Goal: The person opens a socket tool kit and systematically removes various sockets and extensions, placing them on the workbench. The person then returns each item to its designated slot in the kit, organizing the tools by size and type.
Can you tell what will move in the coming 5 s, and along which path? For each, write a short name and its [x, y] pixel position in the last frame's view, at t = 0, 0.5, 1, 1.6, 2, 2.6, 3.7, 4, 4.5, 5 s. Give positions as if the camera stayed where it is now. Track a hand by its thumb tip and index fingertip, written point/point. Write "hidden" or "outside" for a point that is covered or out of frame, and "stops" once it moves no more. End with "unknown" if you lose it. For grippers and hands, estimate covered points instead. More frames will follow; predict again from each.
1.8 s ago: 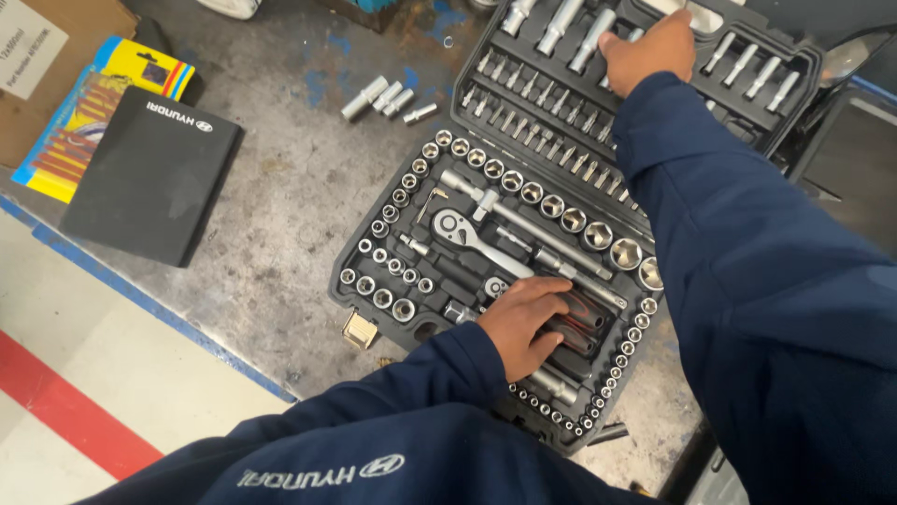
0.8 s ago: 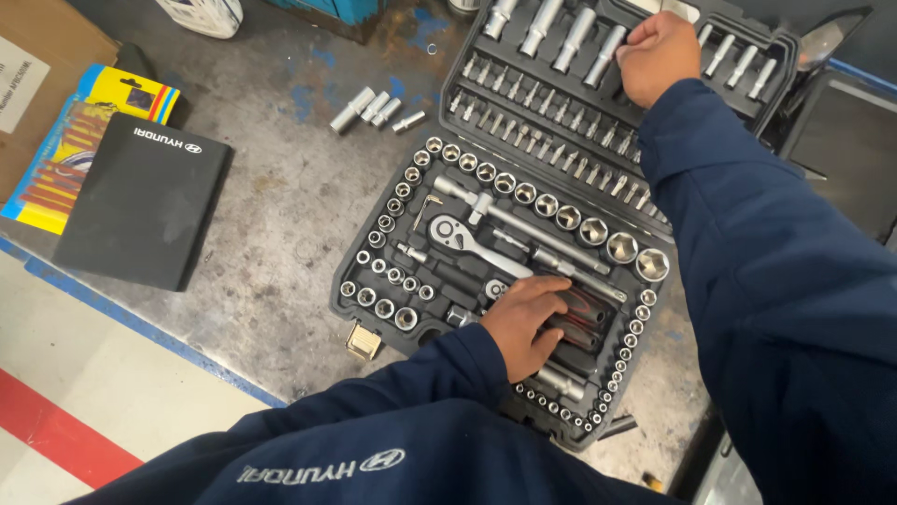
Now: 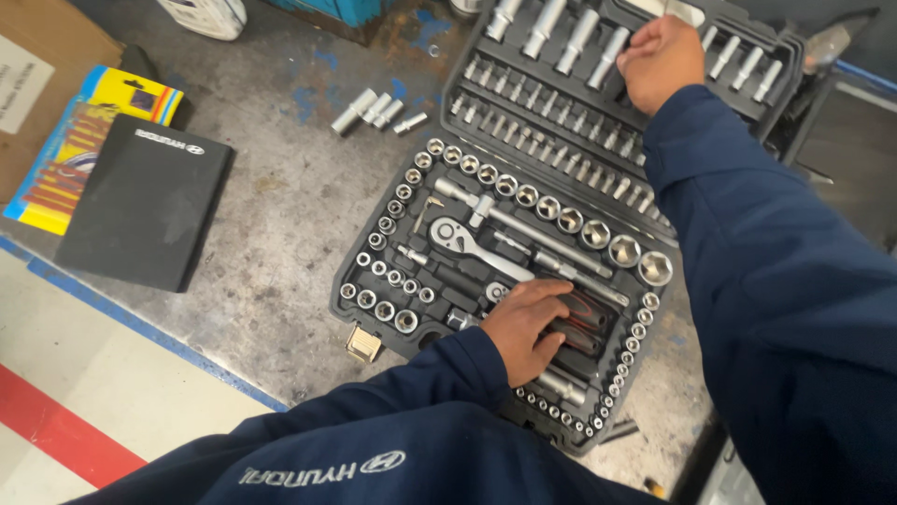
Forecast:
slim chrome deep socket: [409, 123] [409, 123] [409, 123] [409, 123] [409, 123] [408, 111] outside hidden hidden hidden
left hand: [556, 341]/[563, 317] [556, 341]/[563, 317] [555, 343]/[563, 317] [555, 343]/[562, 320] [554, 342]/[561, 318] [410, 118]/[408, 104] [535, 338]/[540, 310] [563, 436]/[571, 389] outside outside
right hand: [617, 55]/[633, 46] [603, 70]/[634, 46] [601, 76]/[636, 49] [615, 66]/[635, 49] [617, 62]/[628, 50] [572, 137]/[575, 136] [578, 364]/[581, 308] [699, 462]/[720, 407] outside outside

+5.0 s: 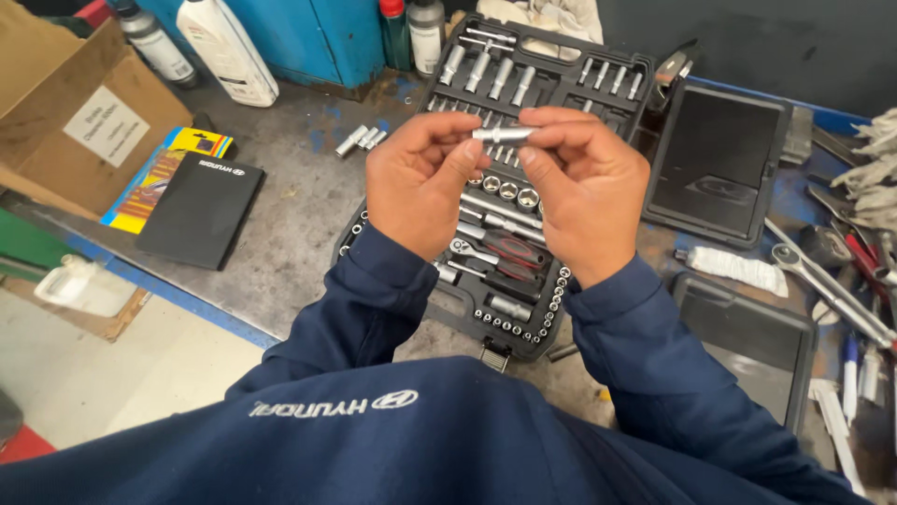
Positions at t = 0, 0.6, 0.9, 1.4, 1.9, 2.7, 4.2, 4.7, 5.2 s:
slim chrome deep socket: [503, 135] [484, 101] [458, 101] [476, 156] [575, 110] hidden hidden hidden [567, 108]
left hand: [473, 149]/[473, 125] [463, 123]/[465, 92] [443, 112]/[446, 91] [467, 186]/[465, 173] [464, 216]/[462, 211] [459, 214]/[457, 209] [453, 211]/[452, 205] [399, 146]/[398, 141] [375, 141]/[367, 119]
right hand: [525, 160]/[533, 144] [509, 122]/[512, 103] [477, 112]/[489, 88] [487, 162]/[496, 143] [579, 108]/[585, 98] [555, 96]/[564, 87] [551, 104]/[566, 91] [533, 86]/[548, 84] [481, 163]/[488, 167]

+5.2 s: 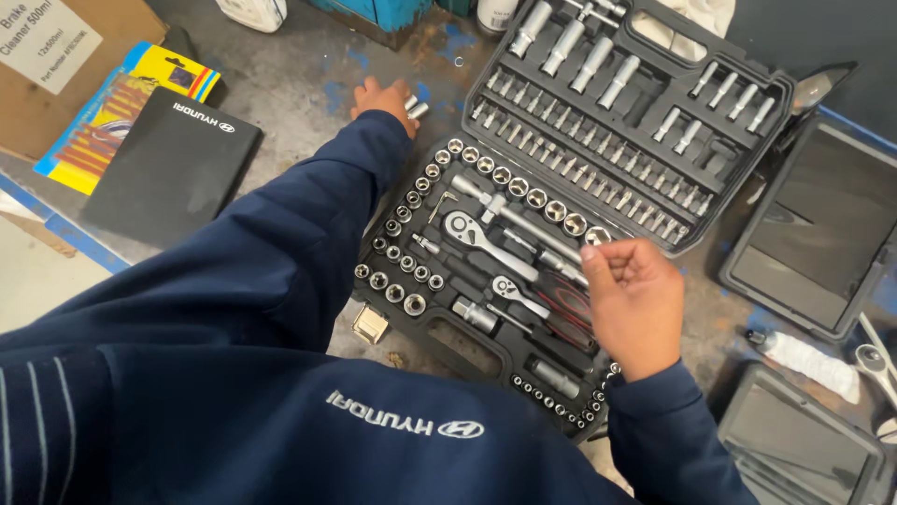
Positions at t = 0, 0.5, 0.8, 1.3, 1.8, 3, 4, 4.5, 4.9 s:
large chrome deep socket: hidden hidden hidden [368, 281] [339, 389] [480, 334] [496, 335] stops
medium chrome deep socket: [409, 104] [414, 134] [418, 158] [427, 213] [447, 298] [632, 263] [746, 171] [753, 162] [742, 171]
shorter chrome deep socket: [418, 111] [418, 111] [408, 100] [373, 224] [286, 418] hidden hidden hidden hidden
left hand: [414, 129]/[407, 97] [411, 118]/[408, 97] [411, 105]/[403, 95] [374, 224]/[410, 209] [342, 345]/[355, 326] [499, 348]/[490, 353] [515, 342]/[506, 343] [511, 352]/[502, 357] [511, 349]/[502, 356]
right hand: [587, 251]/[594, 257] [519, 271]/[524, 273] [524, 262]/[529, 264] [450, 226]/[441, 186] [478, 334]/[473, 297] [640, 272]/[650, 239] [739, 177]/[766, 153] [734, 179]/[762, 160] [731, 173]/[790, 160]

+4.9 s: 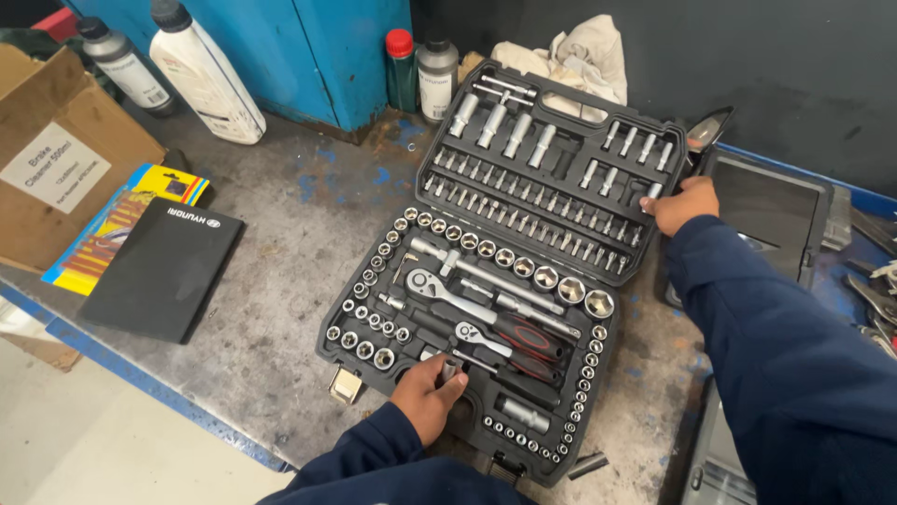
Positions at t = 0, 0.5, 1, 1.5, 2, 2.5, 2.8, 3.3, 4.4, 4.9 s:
shorter chrome deep socket: hidden hidden [447, 255] [428, 294] [446, 284] [439, 288] [434, 287] [421, 297] [430, 280] [430, 276]
left hand: [463, 375]/[456, 384] [464, 377]/[455, 386] [445, 279]/[464, 272] [446, 314]/[430, 278] [411, 313]/[406, 279] [419, 315]/[408, 288] [412, 312]/[402, 289] [402, 318]/[389, 302] [414, 311]/[408, 291] [415, 309]/[403, 279]
right hand: [644, 199]/[689, 182] [649, 199]/[656, 207] [493, 264]/[482, 229] [454, 303]/[426, 271] [478, 288]/[474, 271] [472, 296]/[469, 269] [468, 297]/[465, 258] [447, 296]/[439, 263] [456, 289]/[449, 260] [453, 270]/[458, 256]

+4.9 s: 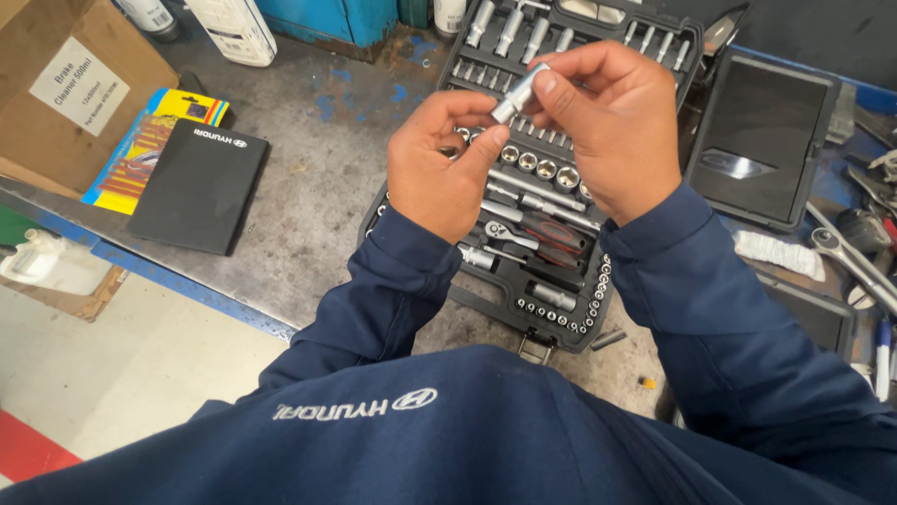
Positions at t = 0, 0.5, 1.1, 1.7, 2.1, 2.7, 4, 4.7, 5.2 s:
large chrome deep socket: hidden hidden hidden hidden hidden hidden [482, 199] [450, 242] [455, 242]
shorter chrome deep socket: [520, 94] [521, 92] [581, 141] [650, 80] [651, 85] [650, 83] [652, 92] stops
left hand: [503, 132]/[493, 103] [512, 120]/[501, 89] [511, 210]/[500, 205] [496, 229]/[488, 237] [496, 227]/[488, 235] [495, 228]/[488, 235] [446, 144]/[456, 141] [433, 214]/[418, 170] [438, 210]/[430, 166]
right hand: [545, 79]/[546, 71] [550, 58]/[565, 53] [592, 133]/[600, 117] [657, 72]/[667, 65] [648, 77]/[661, 63] [653, 72]/[666, 78] [502, 205]/[490, 194] [491, 250]/[497, 223] [498, 254]/[495, 221]

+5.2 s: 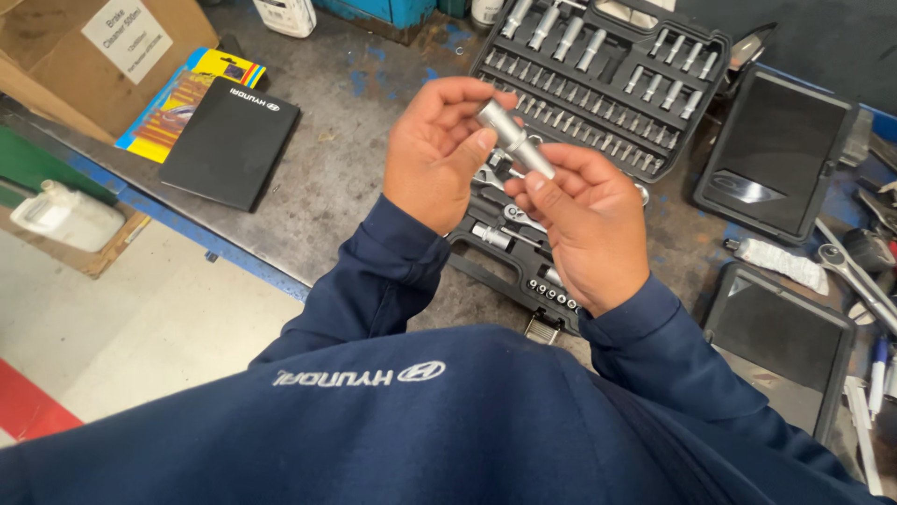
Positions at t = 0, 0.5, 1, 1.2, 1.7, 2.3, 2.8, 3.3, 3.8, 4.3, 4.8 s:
large chrome deep socket: [516, 140] [557, 128] [614, 79] [627, 30] [614, 28] [617, 33] [613, 32] [614, 22] stops
left hand: [488, 138]/[486, 94] [513, 165]/[514, 136] [481, 215]/[472, 203] [482, 211]/[473, 200] [497, 195]/[487, 183] [544, 198]/[536, 185] [543, 195]/[534, 184] [546, 192]/[538, 181] stops
right hand: [538, 180]/[537, 153] [583, 151]/[576, 131] [618, 92]/[630, 71] [626, 45]/[635, 29] [606, 53]/[624, 31] [602, 64]/[624, 31] [612, 54]/[623, 34] [613, 64]/[618, 56] [610, 76]/[611, 66] [610, 76]/[611, 65] [593, 14]/[614, 15]

